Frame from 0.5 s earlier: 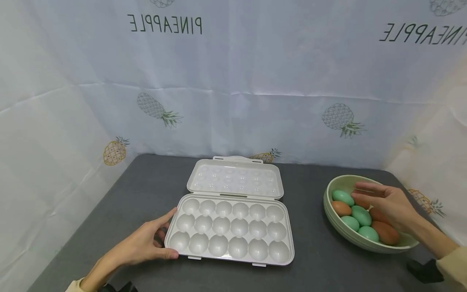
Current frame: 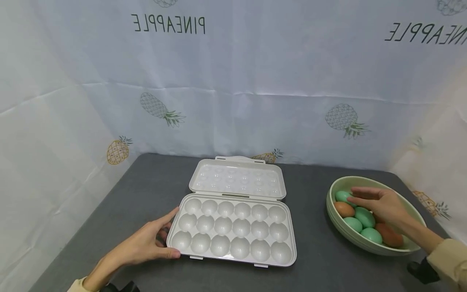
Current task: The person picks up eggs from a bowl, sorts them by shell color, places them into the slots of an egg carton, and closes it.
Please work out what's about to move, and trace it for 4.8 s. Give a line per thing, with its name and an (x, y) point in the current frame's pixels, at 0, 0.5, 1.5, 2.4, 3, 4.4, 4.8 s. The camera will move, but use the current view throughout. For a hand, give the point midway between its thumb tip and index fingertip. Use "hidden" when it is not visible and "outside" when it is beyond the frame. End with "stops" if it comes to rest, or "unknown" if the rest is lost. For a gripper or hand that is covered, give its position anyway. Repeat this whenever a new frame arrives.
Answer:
green egg: (344, 197) (345, 197) (343, 197) (346, 184) (334, 174) (259, 181) (236, 180)
right hand: (353, 196) (348, 196) (344, 195) (346, 181) (337, 173) (259, 180) (234, 182)

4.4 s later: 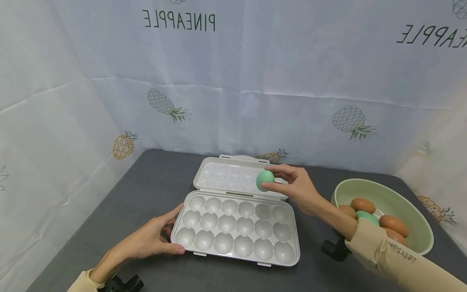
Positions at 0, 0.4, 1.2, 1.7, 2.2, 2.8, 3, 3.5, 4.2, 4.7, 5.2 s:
green egg: (265, 180) (242, 179) (206, 190) (199, 199) stops
right hand: (264, 179) (240, 180) (200, 190) (193, 199) (191, 202) (191, 202) (191, 202) (190, 201) (218, 188) (261, 172) (307, 168)

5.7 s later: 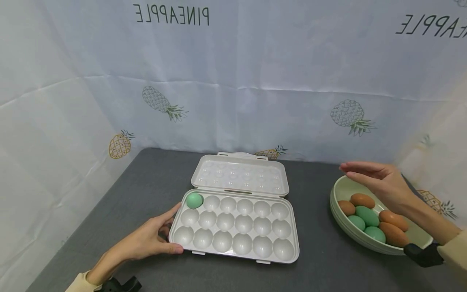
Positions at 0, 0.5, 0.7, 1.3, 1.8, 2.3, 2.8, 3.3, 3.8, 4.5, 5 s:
green egg: (367, 216) (367, 216) (367, 216) (367, 216) (366, 214) (360, 208) (353, 202) (348, 195) (348, 192) (352, 183) (353, 172)
right hand: (351, 172) (377, 184) (377, 190) (375, 207) (366, 211) (356, 206) (353, 201) (351, 195) (352, 192) (359, 183) (359, 172)

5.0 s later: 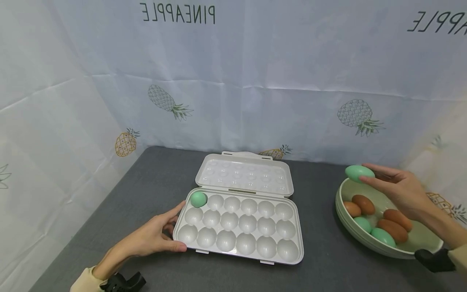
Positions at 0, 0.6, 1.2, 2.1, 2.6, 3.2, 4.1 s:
green egg: (360, 174) (348, 168) (320, 166) (273, 172) (246, 180) (221, 191) (215, 201)
right hand: (367, 173) (353, 167) (319, 163) (271, 171) (244, 180) (218, 192) (210, 202)

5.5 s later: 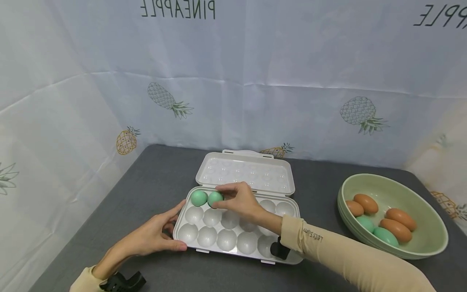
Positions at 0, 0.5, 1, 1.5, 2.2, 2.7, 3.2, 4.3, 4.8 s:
green egg: (365, 224) (365, 224) (365, 224) (365, 224) (365, 224) (365, 224) (365, 224) (357, 215) (356, 200)
right hand: (213, 199) (221, 187) (274, 179) (323, 176) (377, 193) (375, 213) (373, 224) (358, 217) (358, 200)

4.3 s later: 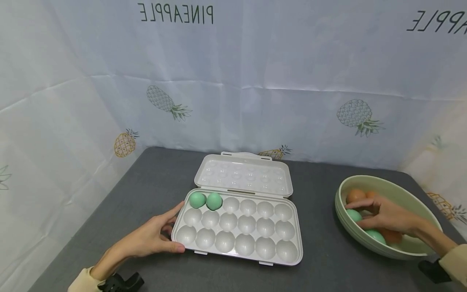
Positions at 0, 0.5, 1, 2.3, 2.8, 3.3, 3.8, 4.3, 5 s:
green egg: (354, 216) (352, 201) (350, 197) (310, 181) (286, 180) (260, 187) (239, 196) (231, 203) (231, 203)
right hand: (355, 218) (354, 201) (354, 196) (310, 179) (286, 179) (258, 186) (237, 196) (229, 205) (228, 204)

